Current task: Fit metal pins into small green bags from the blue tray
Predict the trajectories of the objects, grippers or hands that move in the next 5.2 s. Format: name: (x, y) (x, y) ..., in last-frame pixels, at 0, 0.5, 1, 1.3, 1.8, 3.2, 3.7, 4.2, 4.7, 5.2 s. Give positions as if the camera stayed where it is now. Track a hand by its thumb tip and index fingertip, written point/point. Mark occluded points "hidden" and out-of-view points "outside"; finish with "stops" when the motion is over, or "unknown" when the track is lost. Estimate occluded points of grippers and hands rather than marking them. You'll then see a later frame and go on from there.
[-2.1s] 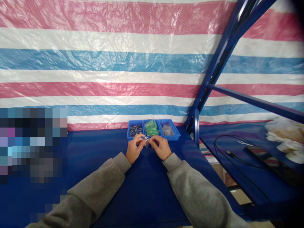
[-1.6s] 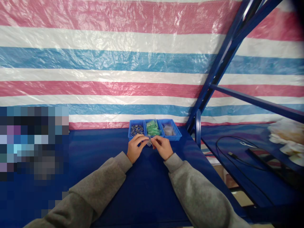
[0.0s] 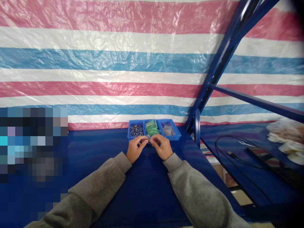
right hand: (151, 141)/(150, 142) (151, 140)/(153, 136) (150, 140)/(150, 141) (152, 138)/(152, 141) (151, 139)/(151, 140) (150, 141)/(149, 140) (151, 140)/(150, 140) stops

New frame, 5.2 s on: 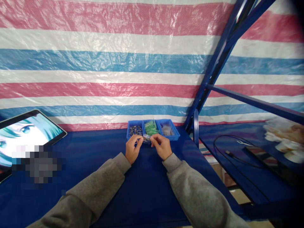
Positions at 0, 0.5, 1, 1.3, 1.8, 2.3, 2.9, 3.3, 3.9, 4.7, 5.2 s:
left hand: (142, 140)/(144, 140) (143, 140)/(144, 139) (141, 139)/(143, 141) (141, 139)/(143, 137) (140, 141)/(142, 140) (141, 144)/(140, 146) (135, 147)/(135, 147) (138, 145)/(136, 147) (146, 145)/(145, 144) (145, 142)/(145, 143) (144, 142)/(145, 142)
right hand: (151, 139)/(151, 141) (152, 138)/(151, 140) (150, 140)/(149, 143) (148, 142)/(148, 144) (159, 133)/(159, 131) (156, 135)/(155, 135) (155, 135)/(154, 136) (154, 137)/(153, 136) (153, 139)/(152, 141) (151, 140)/(150, 143) (150, 140)/(150, 143)

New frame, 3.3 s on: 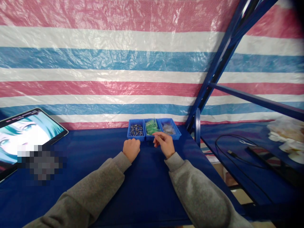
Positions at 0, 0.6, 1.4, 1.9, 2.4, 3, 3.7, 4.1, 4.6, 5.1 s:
left hand: (139, 144)/(137, 146) (147, 143)/(146, 143) (146, 141)/(146, 142) (145, 140)/(146, 141) (145, 141)/(146, 143) (146, 143)/(148, 141) (146, 142)/(147, 142) (146, 142)/(147, 141) (145, 140)/(147, 139) (146, 142)/(147, 144)
right hand: (155, 136)/(153, 135) (154, 138)/(153, 140) (151, 139)/(151, 142) (151, 139)/(151, 142) (149, 141)/(149, 142) (151, 139)/(152, 149) (149, 140)/(150, 148) (151, 138)/(152, 145) (149, 142)/(150, 145) (153, 137)/(153, 141)

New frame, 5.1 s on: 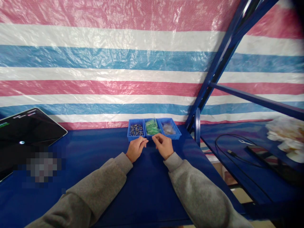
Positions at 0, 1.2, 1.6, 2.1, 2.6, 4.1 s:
right hand: (154, 137)/(153, 141) (151, 138)/(151, 145) (151, 139)/(150, 142) (150, 140)/(149, 142) (150, 140)/(153, 150) (150, 142)/(150, 144)

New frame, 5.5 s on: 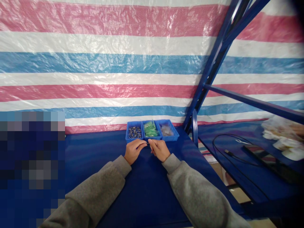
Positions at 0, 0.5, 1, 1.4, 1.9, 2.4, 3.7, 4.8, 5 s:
left hand: (146, 145)/(147, 144) (143, 142)/(142, 149) (145, 144)/(146, 145) (142, 143)/(140, 150) (147, 146)/(147, 144) (144, 144)/(142, 151) (145, 145)/(146, 146) stops
right hand: (150, 140)/(152, 152) (147, 144)/(147, 148) (150, 140)/(153, 152) (147, 144)/(147, 147) (150, 140)/(152, 151) (148, 143)/(148, 147) (149, 141)/(151, 150) (152, 138)/(151, 147) (151, 138)/(151, 147)

